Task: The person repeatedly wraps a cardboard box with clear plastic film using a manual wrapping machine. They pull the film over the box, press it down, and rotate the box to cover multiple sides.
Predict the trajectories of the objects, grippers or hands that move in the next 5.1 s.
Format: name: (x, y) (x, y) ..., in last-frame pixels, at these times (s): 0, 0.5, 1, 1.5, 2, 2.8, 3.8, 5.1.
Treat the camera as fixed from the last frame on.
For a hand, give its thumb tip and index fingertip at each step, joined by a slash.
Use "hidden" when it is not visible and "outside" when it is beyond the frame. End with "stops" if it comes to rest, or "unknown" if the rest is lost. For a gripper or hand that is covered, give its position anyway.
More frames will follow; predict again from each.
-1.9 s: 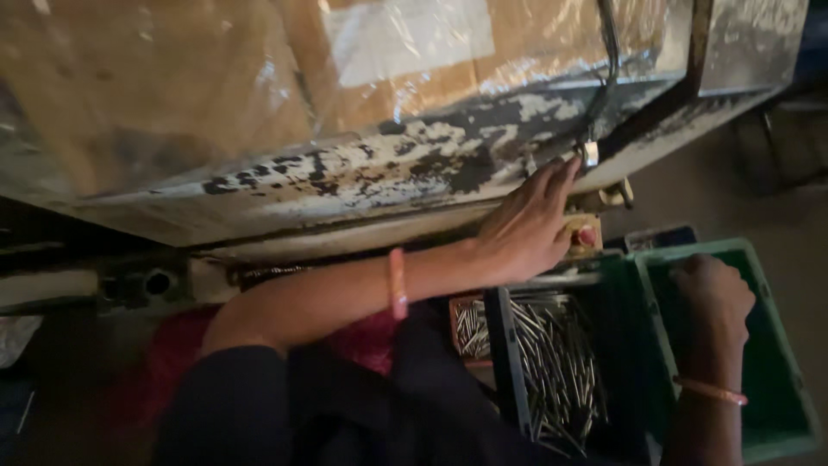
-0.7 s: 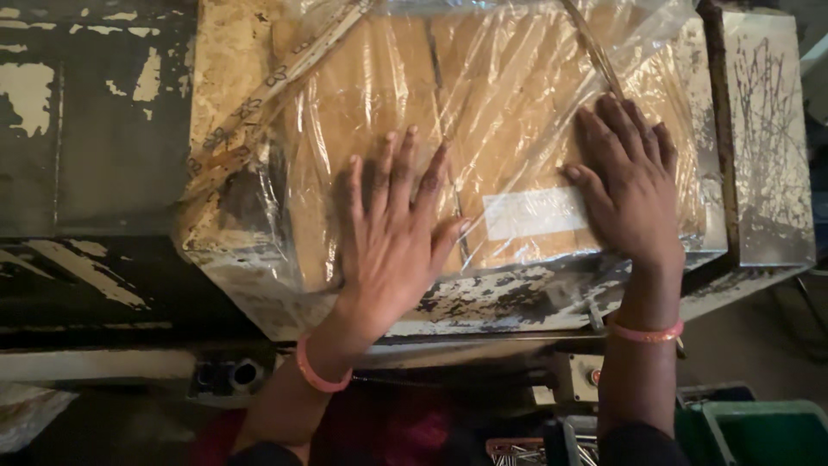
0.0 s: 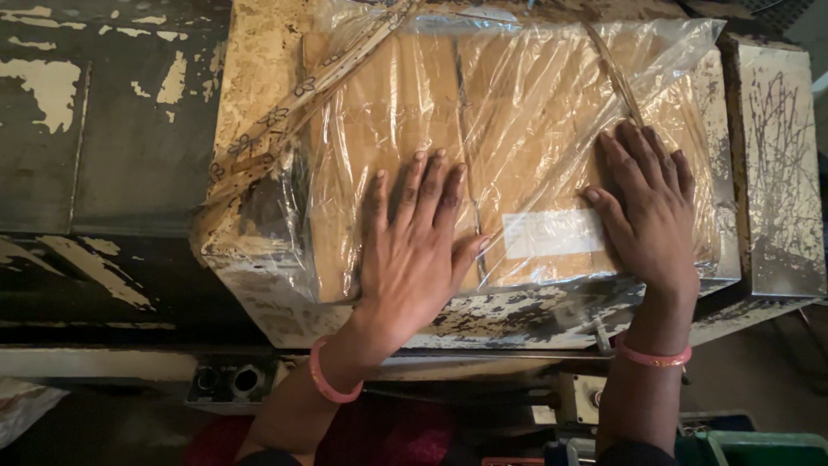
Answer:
right hand: (590, 187)/(608, 131) (590, 187)/(606, 132) (587, 188)/(602, 132) (589, 187)/(604, 134) (588, 189)/(604, 134) (587, 189)/(604, 134) (588, 189)/(605, 133) (604, 186)/(614, 178)

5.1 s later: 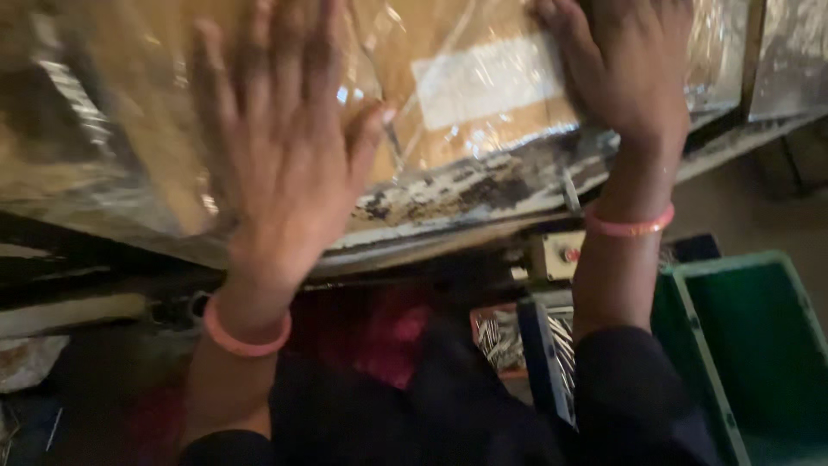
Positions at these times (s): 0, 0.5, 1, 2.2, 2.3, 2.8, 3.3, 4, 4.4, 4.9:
sliding machine door topped with plastic-wrapped cardboard: (388, 78) (388, 78) (388, 78) (360, 177) (314, 160) outside outside outside outside (61, 54)
small steel pin: hidden hidden hidden (609, 325) (593, 304) (477, 195) (451, 104) outside hidden hidden
left hand: (385, 99)/outside (368, 167)/(341, 109) (473, 234)/(449, 182) (609, 233)/(586, 241) (584, 230)/(563, 235) (379, 236)/(385, 249) (373, 268)/(371, 278) (376, 277)/(374, 281) (374, 283)/(373, 286) (249, 291)/(236, 281)

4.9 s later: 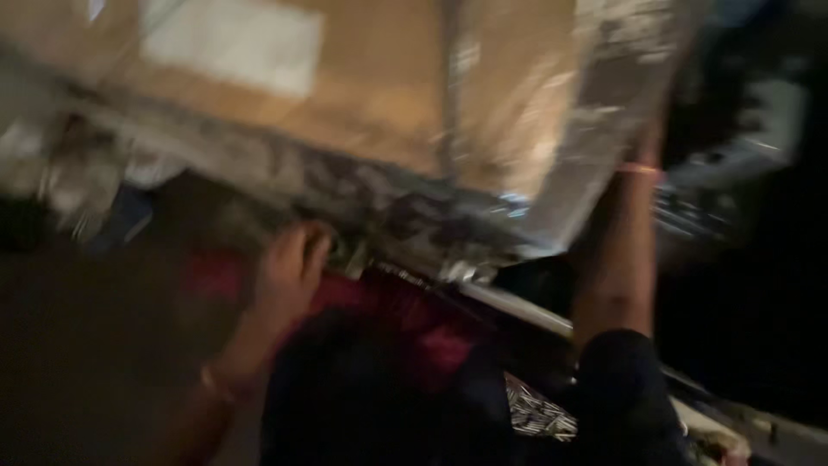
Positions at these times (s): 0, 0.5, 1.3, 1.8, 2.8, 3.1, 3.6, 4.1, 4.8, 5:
sliding machine door topped with plastic-wrapped cardboard: (239, 52) (239, 52) (239, 52) (239, 52) (428, 256) (437, 273) (461, 258) (534, 146) stops
left hand: (325, 246)/(321, 233) (275, 262)/(270, 261) (284, 250)/(277, 243) (358, 259)/(358, 236) (507, 333)/(479, 262) (588, 388)/(573, 304) (676, 399)/(699, 335) (568, 297)/(602, 265) (461, 174)/(437, 82) (460, 176)/(440, 84)
right hand: (606, 49)/(583, 59) (626, 85)/(603, 83) (611, 36)/(591, 38) (584, 80)/(565, 83) (772, 453)/(766, 457) outside (648, 378)/(655, 381) (726, 400)/(727, 376) (744, 203)/(819, 133) (745, 198)/(824, 127)

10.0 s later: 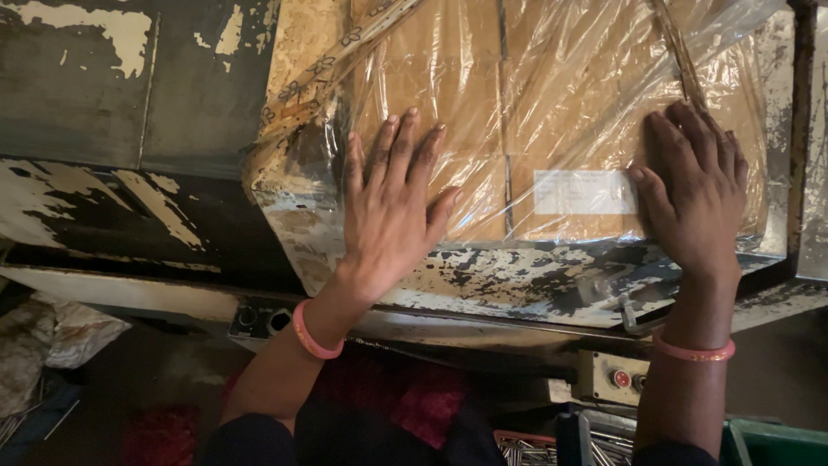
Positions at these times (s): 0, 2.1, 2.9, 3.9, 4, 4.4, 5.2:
sliding machine door topped with plastic-wrapped cardboard: (506, 153) (506, 153) (453, 306) (384, 184) (369, 160) (321, 114) (338, 111)
small steel pin: hidden hidden hidden (548, 325) (535, 308) (550, 176) (530, 143)
left hand: (454, 188)/(430, 126) (486, 287)/(479, 234) (672, 339)/(657, 342) (477, 308)/(474, 306) (464, 302)/(459, 308) (456, 314)/(445, 328) (457, 328)/(460, 325)
right hand: (636, 168)/(656, 114) (680, 325)/(685, 313) outside/(597, 460) (552, 337)/(543, 324) (539, 321)/(531, 312) (533, 179)/(529, 178) (552, 128)/(547, 123)

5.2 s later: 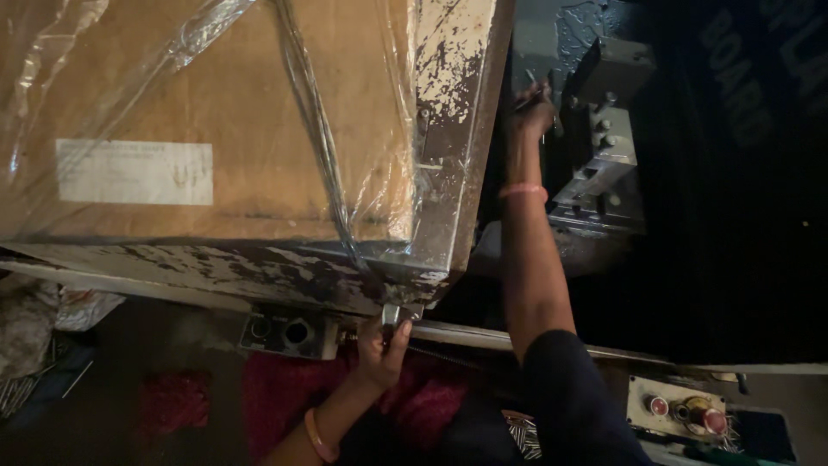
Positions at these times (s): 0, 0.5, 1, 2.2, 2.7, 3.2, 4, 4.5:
sliding machine door topped with plastic-wrapped cardboard: (142, 129) (149, 137) (137, 170) (137, 170) (137, 170) (132, 174) (413, 256) (485, 350)
small steel pin: (528, 101) (515, 71) hidden hidden hidden hidden hidden hidden
left hand: (405, 324)/(411, 320) (407, 327)/(408, 334) (353, 353)/(340, 329) (259, 337)/(255, 337) (282, 338)/(273, 330) (400, 318)/(394, 297) (482, 354)/(452, 303) (630, 403)/(624, 328)
right hand: (553, 78)/(545, 74) (551, 49)/(529, 59) (545, 67)/(526, 75) (524, 72)/(511, 75) (516, 63)/(502, 83) (492, 182)/(479, 180) (822, 452)/(813, 437) (676, 433)/(662, 404)

